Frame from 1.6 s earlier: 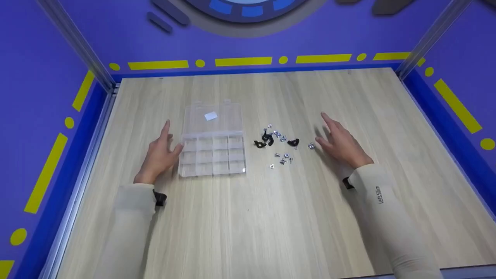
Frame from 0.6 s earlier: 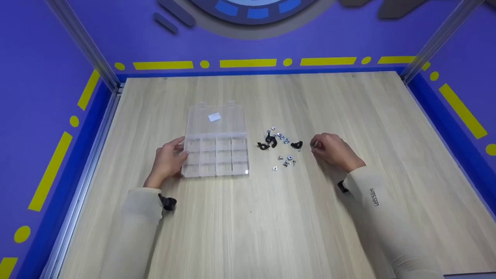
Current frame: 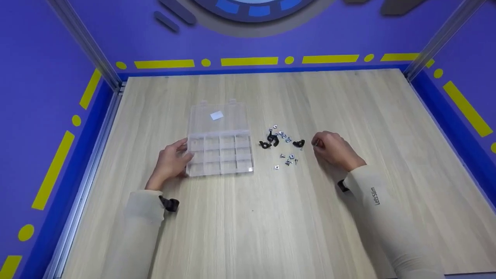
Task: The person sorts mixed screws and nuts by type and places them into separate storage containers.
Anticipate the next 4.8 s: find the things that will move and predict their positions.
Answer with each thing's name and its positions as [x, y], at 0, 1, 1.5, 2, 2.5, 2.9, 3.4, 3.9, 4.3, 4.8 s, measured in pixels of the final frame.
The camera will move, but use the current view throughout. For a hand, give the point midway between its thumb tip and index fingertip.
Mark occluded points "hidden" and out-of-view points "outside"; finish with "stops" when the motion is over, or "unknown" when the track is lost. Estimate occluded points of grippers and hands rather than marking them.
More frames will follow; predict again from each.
small silver screw: [315, 144] [306, 134] [270, 129] [236, 134] [225, 145] [225, 150] [224, 153] stops
right hand: [316, 148] [307, 138] [273, 132] [240, 137] [233, 147] [233, 153] [233, 157] [233, 160] [232, 162] [237, 151]

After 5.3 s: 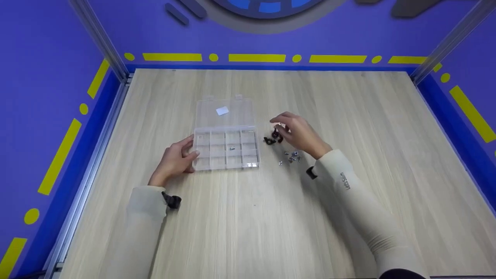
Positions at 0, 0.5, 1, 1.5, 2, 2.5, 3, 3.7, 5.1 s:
small silver screw: [287, 153] [287, 153] [287, 153] [285, 153] [284, 153] [284, 152] [283, 152] [277, 146] [236, 140]
right hand: [276, 128] [287, 134] [289, 140] [286, 151] [285, 158] [285, 157] [286, 157] [282, 151] [247, 144]

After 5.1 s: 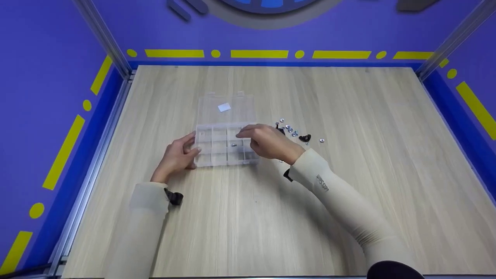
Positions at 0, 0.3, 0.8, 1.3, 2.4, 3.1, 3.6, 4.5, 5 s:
small silver screw: [237, 136] [234, 139] [234, 145] [235, 145] hidden hidden [240, 149] stops
right hand: [249, 140] [246, 145] [246, 150] [246, 151] [244, 153] [247, 141] [267, 141] [280, 159] [281, 163]

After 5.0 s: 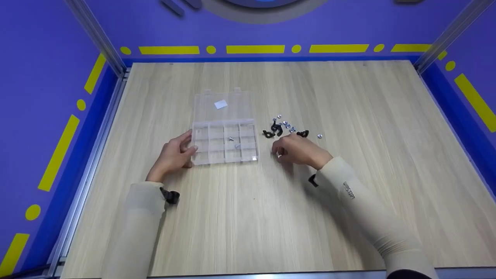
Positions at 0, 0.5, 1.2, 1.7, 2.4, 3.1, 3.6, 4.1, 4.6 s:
small silver round-head fastener: [278, 155] [278, 155] [277, 155] [275, 152] [270, 147] [252, 140] [238, 137] [229, 139] [228, 141]
right hand: [278, 160] [278, 160] [279, 160] [277, 157] [274, 151] [259, 144] [246, 139] [239, 142] [240, 143]

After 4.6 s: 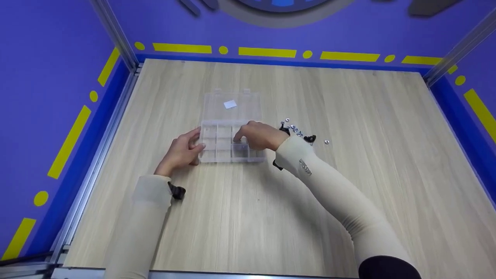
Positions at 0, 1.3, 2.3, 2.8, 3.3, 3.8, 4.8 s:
right hand: [247, 144] [244, 145] [294, 124] [301, 131] [302, 135] stops

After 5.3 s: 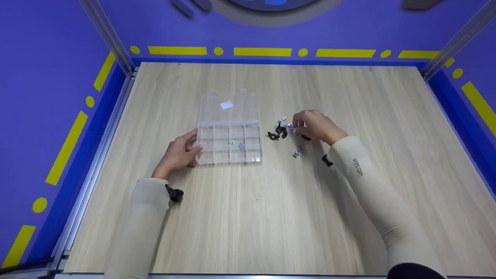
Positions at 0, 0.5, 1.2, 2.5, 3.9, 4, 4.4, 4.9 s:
small silver screw: [295, 128] [292, 126] [279, 121] [241, 121] [235, 143] stops
right hand: [298, 132] [295, 130] [282, 124] [247, 126] [244, 151] [245, 152] [245, 152] [245, 148]

